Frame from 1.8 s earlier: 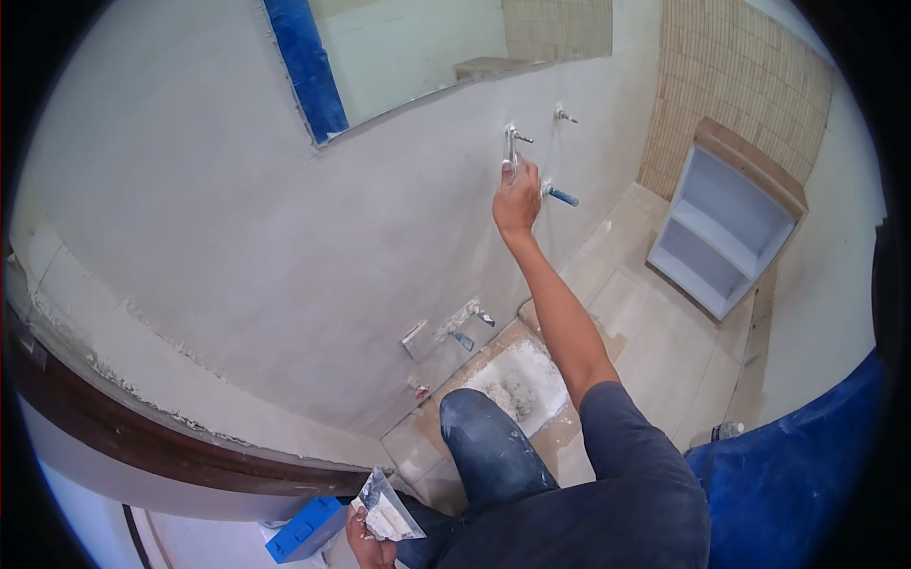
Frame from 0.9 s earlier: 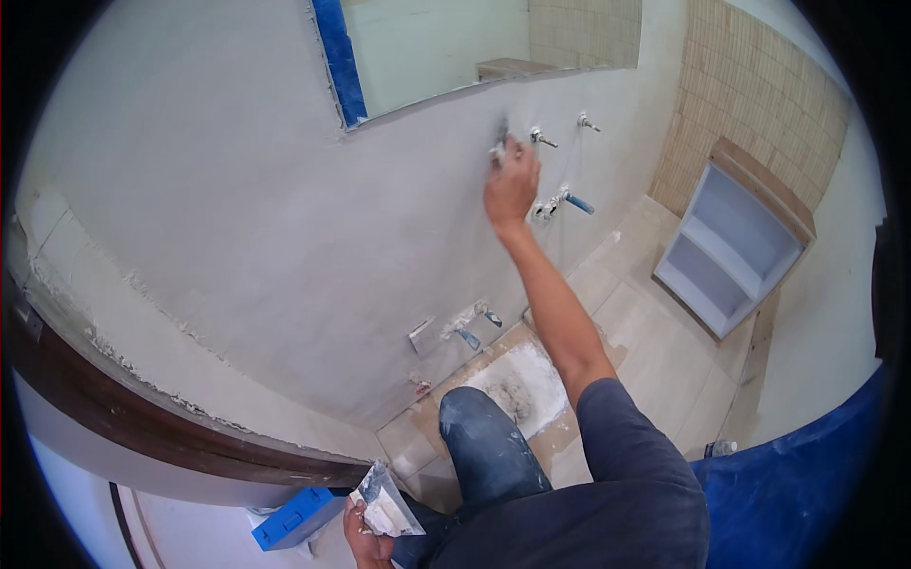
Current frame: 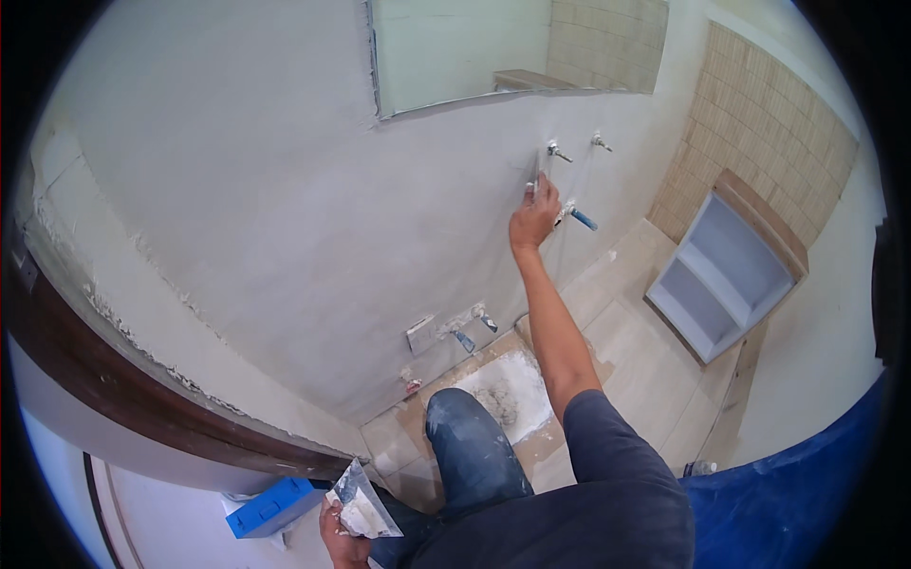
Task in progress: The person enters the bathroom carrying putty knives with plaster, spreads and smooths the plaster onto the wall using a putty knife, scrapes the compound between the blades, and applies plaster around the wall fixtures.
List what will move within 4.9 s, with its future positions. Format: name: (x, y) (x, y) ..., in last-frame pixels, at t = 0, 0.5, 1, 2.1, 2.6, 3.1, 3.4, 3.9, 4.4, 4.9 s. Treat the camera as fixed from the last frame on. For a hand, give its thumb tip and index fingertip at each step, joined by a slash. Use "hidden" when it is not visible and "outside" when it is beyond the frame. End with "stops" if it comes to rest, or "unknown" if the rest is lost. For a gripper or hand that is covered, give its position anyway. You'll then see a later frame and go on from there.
wide metal putty knife with plaster: (362, 506) (367, 507) (363, 508) (356, 508) (366, 503) (365, 454) (356, 470) (372, 463) (383, 451) (375, 445)
plaster-smeared metal putty knife: (538, 175) (538, 185) (449, 224) (533, 225) (425, 321) (406, 475) (418, 423) (427, 421) (400, 463) (415, 465)
left hand: (336, 500)/(339, 484) (339, 500)/(342, 483) (337, 504)/(339, 486) (330, 505)/(333, 487) (339, 496)/(343, 479) (348, 463)/(354, 446) (330, 473)/(331, 453) (337, 453)/(346, 439) (364, 424)/(361, 426) (347, 435)/(347, 433)
right hand: (523, 187)/(535, 169) (532, 194)/(541, 178) (467, 233)/(469, 209) (526, 230)/(533, 220) (433, 333)/(431, 307) (424, 485)/(403, 475) (440, 431)/(421, 424) (447, 398)/(420, 403) (400, 434)/(388, 443) (425, 437)/(402, 453)

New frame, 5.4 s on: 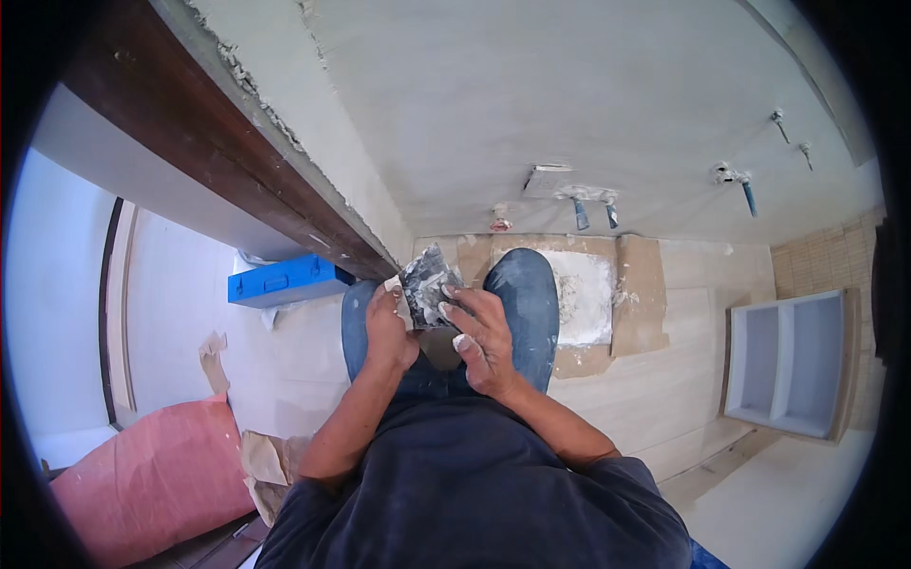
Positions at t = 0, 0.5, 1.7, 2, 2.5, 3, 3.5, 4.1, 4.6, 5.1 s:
wide metal putty knife with plaster: (419, 284) (411, 284) (415, 333) (421, 333) (325, 281) (284, 258) stops
plaster-smeared metal putty knife: (434, 289) (473, 272) (482, 325) (477, 334) (656, 231) (718, 187) (714, 170) (681, 188) (682, 178) (597, 147)
left hand: (395, 285)/(410, 271) (376, 287)/(380, 271) (403, 283)/(421, 272) (413, 288)/(432, 280) (298, 257)/(318, 243) (249, 236)/(264, 220) (256, 234)/(272, 220) stops
right hand: (464, 333)/(451, 299) (515, 286)/(480, 260) (512, 373)/(473, 348) (508, 381)/(472, 358) (687, 249)/(670, 220) (716, 191)/(713, 187) (706, 172)/(713, 172) (687, 183)/(685, 186) (672, 181)/(683, 176) (605, 171)/(629, 165)

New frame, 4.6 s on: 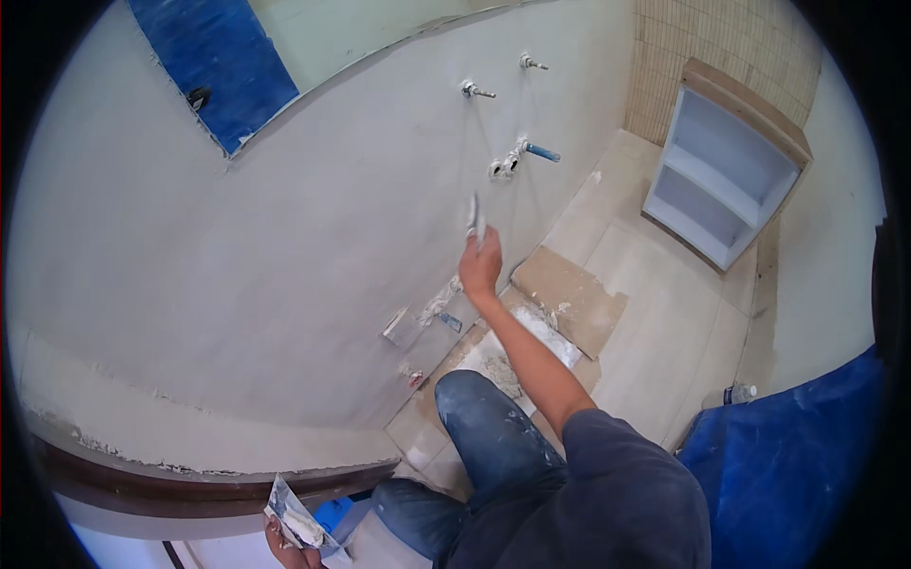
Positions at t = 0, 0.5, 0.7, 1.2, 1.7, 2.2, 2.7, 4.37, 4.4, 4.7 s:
plaster-smeared metal putty knife: (475, 220) (402, 277) (469, 260) (397, 248) (508, 168) (376, 214) (491, 183) (384, 253) (384, 264) (491, 183)
right hand: (471, 233)/(476, 217) (424, 285)/(434, 261) (473, 254)/(475, 258) (406, 253)/(421, 240) (507, 161)/(503, 166) (395, 231)/(401, 198) (481, 194)/(489, 186) (410, 255)/(398, 225) (410, 267)/(396, 238) (479, 191)/(486, 165)

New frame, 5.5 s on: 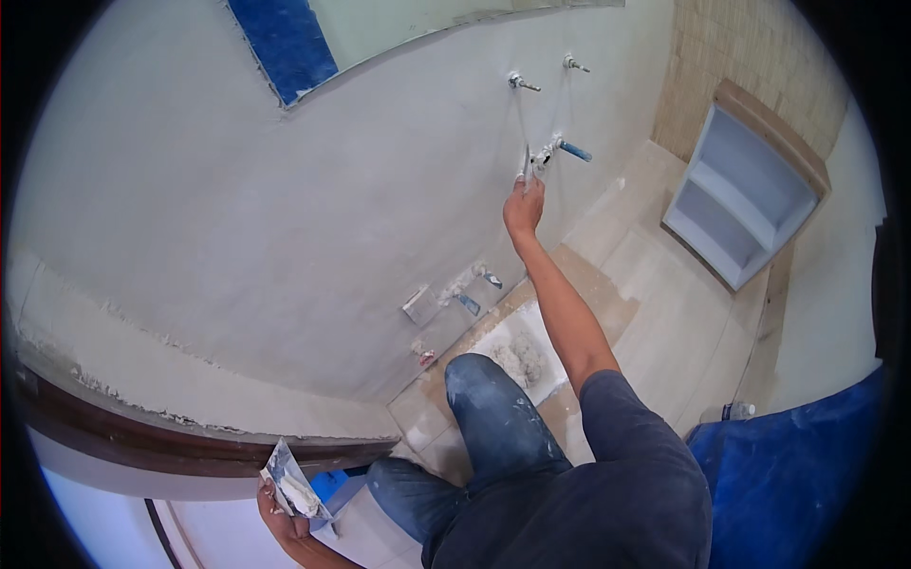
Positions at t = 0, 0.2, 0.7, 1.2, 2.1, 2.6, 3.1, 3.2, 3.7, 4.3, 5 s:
wide metal putty knife with plaster: (292, 484) (293, 484) (292, 483) (293, 484) (295, 482) (351, 470) (384, 440) (381, 450) (393, 470) (354, 488) (352, 489)
plaster-smeared metal putty knife: (525, 168) (525, 167) (432, 275) (456, 240) (388, 290) (393, 373) (406, 427) (416, 412) (412, 455) (469, 281) (402, 256)
left hand: (267, 480)/(270, 460) (267, 480)/(270, 459) (266, 480)/(269, 460) (267, 478)/(269, 458) (269, 477)/(272, 459) (323, 472)/(323, 457) (359, 452)/(359, 437) (353, 456)/(355, 442) (363, 454)/(370, 442) (330, 489)/(331, 473) (329, 490)/(329, 475)
right hand: (522, 175)/(530, 167) (518, 172)/(526, 165) (445, 284)/(441, 254) (448, 256)/(463, 229) (378, 308)/(400, 280) (408, 377)/(395, 365) (433, 443)/(410, 427) (438, 427)/(417, 413) (450, 469)/(423, 474) (484, 272)/(472, 269) (400, 265)/(418, 246)

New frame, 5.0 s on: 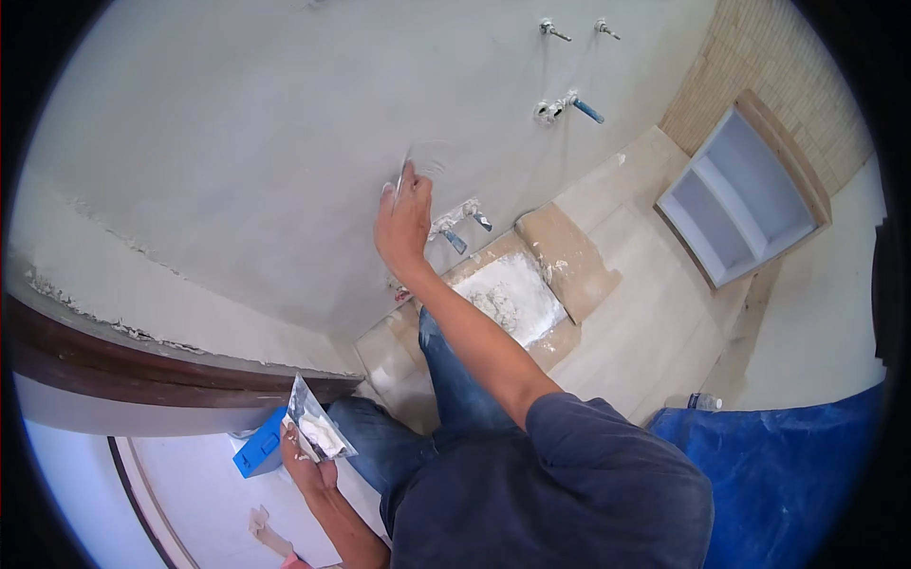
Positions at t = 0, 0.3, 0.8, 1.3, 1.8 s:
plaster-smeared metal putty knife: (403, 176) (461, 203) (459, 203) (386, 210) (401, 194)
right hand: (400, 185)/(421, 169) (466, 181)/(463, 187) (458, 193)/(460, 198) (386, 218)/(400, 202) (391, 190)/(394, 197)

